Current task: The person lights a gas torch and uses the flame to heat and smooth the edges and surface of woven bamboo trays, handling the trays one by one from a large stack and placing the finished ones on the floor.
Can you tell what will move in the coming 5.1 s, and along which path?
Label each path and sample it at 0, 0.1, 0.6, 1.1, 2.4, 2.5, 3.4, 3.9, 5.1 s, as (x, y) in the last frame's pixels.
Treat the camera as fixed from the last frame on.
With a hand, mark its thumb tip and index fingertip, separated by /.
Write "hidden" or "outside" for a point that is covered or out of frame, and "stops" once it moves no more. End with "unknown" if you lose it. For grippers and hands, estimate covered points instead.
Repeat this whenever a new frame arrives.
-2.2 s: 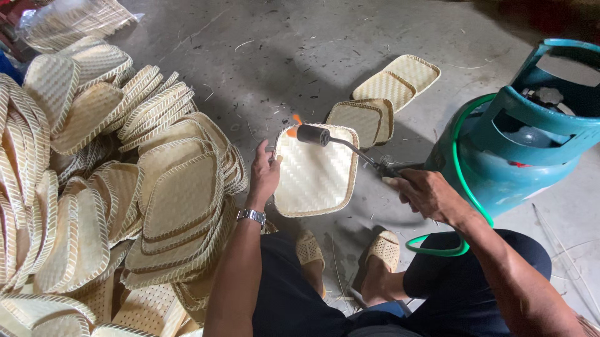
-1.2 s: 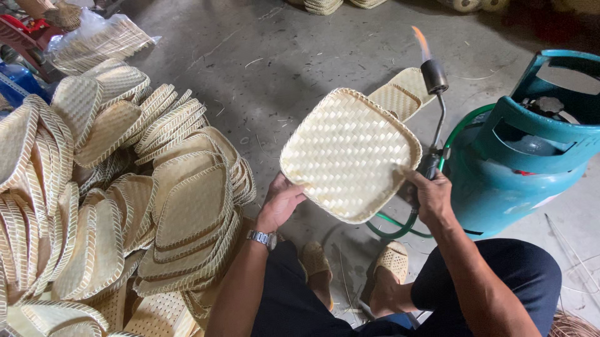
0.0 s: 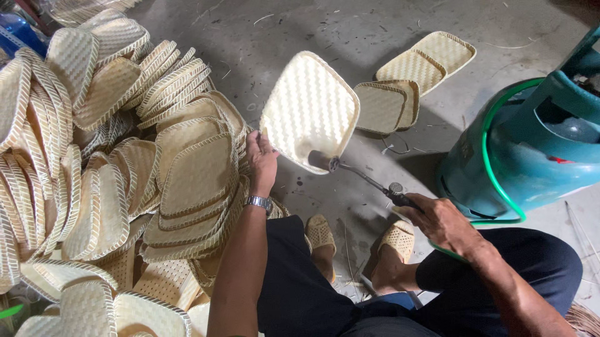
square woven bamboo tray: (308, 111) (302, 106) (296, 108) (300, 118) (314, 149) (316, 152) (312, 151) (317, 179) (315, 144)
gas torch with green hose: (367, 179) (377, 171) (383, 164) (391, 172) (407, 145) (409, 141) (394, 169) (372, 164) (408, 136)
left hand: (263, 135)/(261, 130) (258, 135)/(257, 130) (250, 135)/(247, 129) (251, 136)/(251, 132) (265, 140)/(262, 134) (267, 140)/(265, 134) (296, 136)/(292, 122) (286, 142)/(291, 142) (274, 144)/(283, 135)
right hand: (404, 211)/(400, 200) (405, 206)/(410, 202) (407, 200)/(413, 192) (425, 201)/(415, 191) (433, 174)/(438, 184) (432, 170)/(435, 177) (426, 199)/(435, 216) (403, 191)/(413, 208) (423, 165)/(429, 188)

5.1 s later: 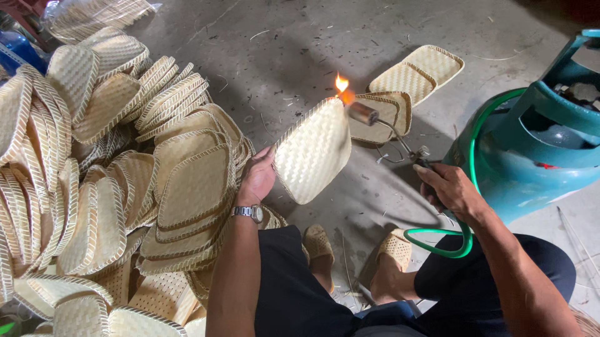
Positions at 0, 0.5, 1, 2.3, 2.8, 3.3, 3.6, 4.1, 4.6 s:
square woven bamboo tray: (312, 151) (311, 143) (292, 123) (302, 145) (313, 149) (343, 63) (351, 96) stops
gas torch with green hose: (401, 140) (363, 163) (364, 181) (400, 172) (368, 174) (459, 153) (450, 163) (419, 154) (420, 158)
left hand: (272, 151)/(281, 143) (272, 150)/(280, 140) (248, 144)/(252, 134) (248, 146)/(256, 140) (265, 146)/(273, 139) (334, 102)/(315, 69) (292, 160)/(285, 142) (177, 217)/(163, 218) (189, 219)/(179, 231)
right hand: (417, 168)/(424, 191) (393, 192)/(389, 199) (399, 208)/(405, 222) (424, 195)/(438, 219) (403, 200)/(396, 200) (470, 197)/(464, 221) (462, 203)/(456, 223) (437, 195)/(442, 215) (441, 197)/(450, 214)

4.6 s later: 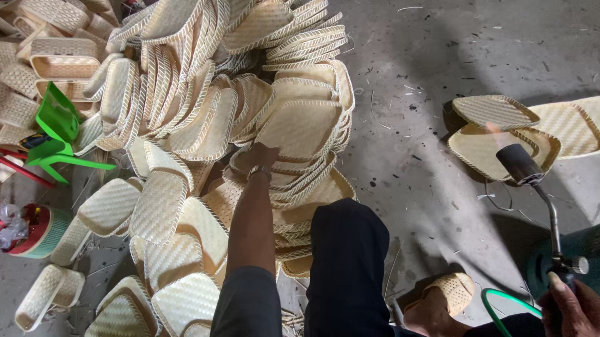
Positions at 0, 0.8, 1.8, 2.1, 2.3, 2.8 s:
square woven bamboo tray: (298, 129) (362, 92) (428, 100) stops
gas torch with green hose: (554, 223) (504, 214) (491, 216) (494, 219) (517, 216) (513, 214)
left hand: (277, 151)/(265, 156) (326, 111)/(326, 108) (377, 114)/(378, 99) (378, 113)/(377, 100) (380, 112)/(380, 101) (381, 112)/(383, 100)
right hand: (553, 277)/(550, 300) (512, 268)/(509, 273) (501, 269)/(504, 265) (504, 271)/(507, 264) (516, 265)/(516, 271) (523, 267)/(522, 273)

